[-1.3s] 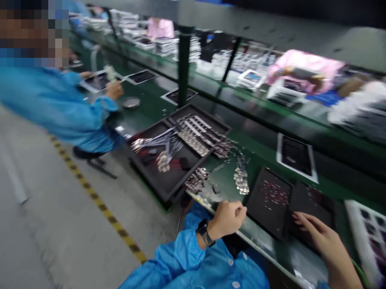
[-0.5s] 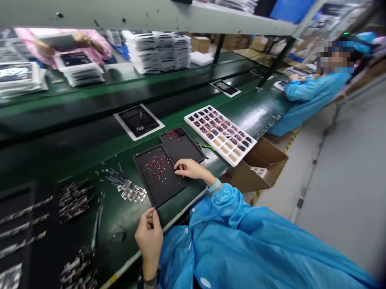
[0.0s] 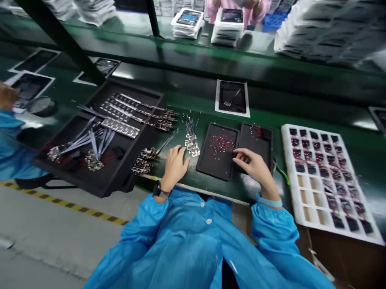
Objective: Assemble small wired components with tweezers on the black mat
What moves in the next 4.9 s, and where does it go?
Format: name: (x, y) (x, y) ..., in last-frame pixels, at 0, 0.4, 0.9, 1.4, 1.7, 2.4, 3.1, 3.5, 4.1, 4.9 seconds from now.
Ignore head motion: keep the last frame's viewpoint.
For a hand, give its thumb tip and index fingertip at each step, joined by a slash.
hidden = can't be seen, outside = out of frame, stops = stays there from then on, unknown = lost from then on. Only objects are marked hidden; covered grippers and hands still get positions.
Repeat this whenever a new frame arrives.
small circuit board with grey ribbon cable: hidden hidden hidden hidden hidden (192, 130) (196, 125) (196, 125) (200, 130) (200, 128)
small black speaker with red wires: hidden hidden hidden hidden hidden hidden (269, 136) (268, 137) (270, 136) (231, 142)
left hand: (188, 158)/(187, 148) (187, 156)/(187, 149) (176, 159)/(176, 151) (184, 147)/(184, 143) (181, 144)/(183, 145) (194, 129)/(190, 130) (193, 124)/(191, 125) (196, 127)/(193, 124) (198, 129)/(197, 125) (200, 128)/(200, 125)
right hand: (234, 159)/(233, 153) (268, 135)/(269, 134) (261, 139)/(265, 137) (232, 149)/(232, 146) (215, 159)/(217, 161) (236, 146)/(233, 148) (268, 139)/(267, 138) (267, 142)/(269, 142) (269, 137)/(271, 138) (236, 133)/(234, 135)

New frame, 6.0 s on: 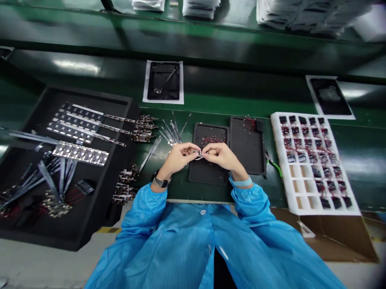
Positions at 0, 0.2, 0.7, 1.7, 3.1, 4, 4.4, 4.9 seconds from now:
small circuit board with grey ribbon cable: (200, 154) (200, 154) (192, 147) (198, 148) (198, 153) (186, 142) stops
small black speaker with red wires: (203, 155) (203, 155) (205, 148) (200, 151) (201, 154) (183, 149) stops
left hand: (200, 155)/(201, 152) (200, 155)/(201, 152) (190, 146)/(188, 134) (197, 149)/(188, 151) (196, 153)/(188, 152) (181, 144)/(175, 145) (182, 144)/(176, 145) (183, 144)/(179, 144)
right hand: (201, 156)/(203, 157) (201, 156)/(203, 158) (209, 149)/(210, 151) (198, 151)/(198, 153) (203, 155)/(202, 154) (220, 147)/(220, 142) (215, 148)/(215, 148) (223, 141)/(224, 140)

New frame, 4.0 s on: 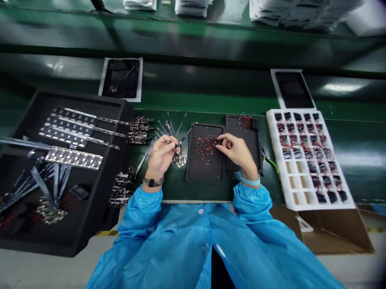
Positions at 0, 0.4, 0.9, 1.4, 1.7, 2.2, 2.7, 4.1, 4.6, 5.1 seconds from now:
small circuit board with grey ribbon cable: (181, 143) (182, 143) (183, 142) (184, 144) (184, 145) (185, 151) (199, 160) stops
tiny component with red and black wires: hidden (212, 148) (214, 144) (208, 147) (207, 147) (205, 152) (200, 161) stops
left hand: (176, 144)/(171, 145) (177, 144)/(172, 146) (178, 144)/(174, 144) (178, 145)/(175, 144) (179, 145)/(177, 145) (185, 149)/(184, 140) (197, 161)/(200, 158) (197, 163)/(196, 161) stops
right hand: (216, 146)/(216, 141) (211, 147)/(212, 148) (218, 141)/(219, 139) (211, 147)/(209, 144) (211, 147)/(210, 144) (208, 152)/(208, 152) (199, 164)/(200, 164) stops

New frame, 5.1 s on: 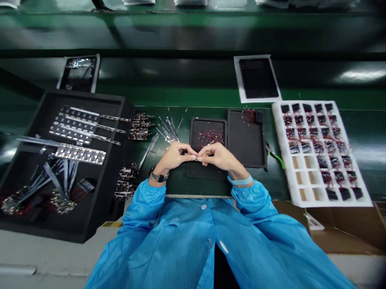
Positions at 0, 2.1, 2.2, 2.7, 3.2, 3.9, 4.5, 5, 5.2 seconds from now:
small circuit board with grey ribbon cable: (197, 156) (231, 87) stops
small circuit board with grey ribbon cable: hidden hidden hidden (174, 141) (193, 123) (205, 137) (205, 143) stops
small black speaker with red wires: hidden (259, 119) (262, 120) (235, 128) (205, 143) (207, 142) (206, 147) stops
left hand: (198, 158)/(197, 155) (170, 157)/(170, 153) (169, 158)/(170, 152) (175, 144)/(175, 142) (197, 132)/(196, 132) (205, 140)/(202, 140) (205, 146)/(203, 144) stops
right hand: (197, 160)/(198, 160) (266, 119)/(266, 117) (270, 118)/(272, 115) (238, 120)/(238, 118) (209, 136)/(208, 134) (207, 140)/(207, 142) (206, 147)/(207, 150) stops

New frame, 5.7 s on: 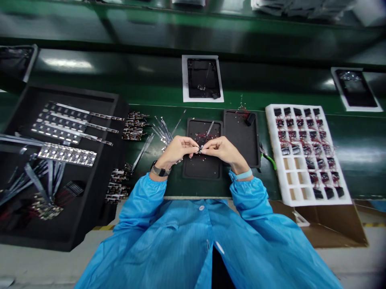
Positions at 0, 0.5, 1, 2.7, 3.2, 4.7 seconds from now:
small circuit board with grey ribbon cable: (201, 147) (201, 147) (188, 126) (190, 123) (196, 143) (198, 150)
small black speaker with red wires: (201, 151) (201, 150) (187, 134) hidden hidden hidden
tiny component with red and black wires: hidden hidden (202, 159) (211, 142) (202, 147) (199, 151)
left hand: (201, 151)/(198, 149) (201, 150)/(198, 148) (187, 134)/(185, 132) (183, 130)/(183, 129) (196, 144)/(196, 139) (197, 150)/(199, 150)
right hand: (201, 152)/(201, 153) (203, 151)/(202, 149) (202, 160)/(204, 160) (212, 141)/(212, 140) (203, 148)/(204, 151) (199, 153)/(200, 156)

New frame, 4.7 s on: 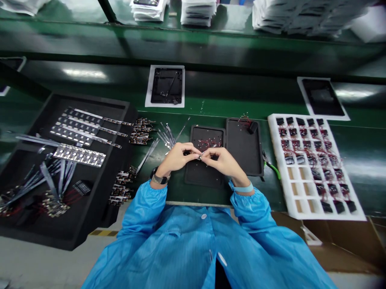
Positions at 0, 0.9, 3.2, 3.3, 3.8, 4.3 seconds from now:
small circuit board with grey ribbon cable: (200, 157) (200, 157) (288, 108) (288, 105) stops
left hand: (200, 156)/(202, 156) (200, 156)/(201, 156) (310, 102)/(307, 98) (299, 97)/(297, 95) (216, 100)/(213, 101) (164, 169)/(163, 161)

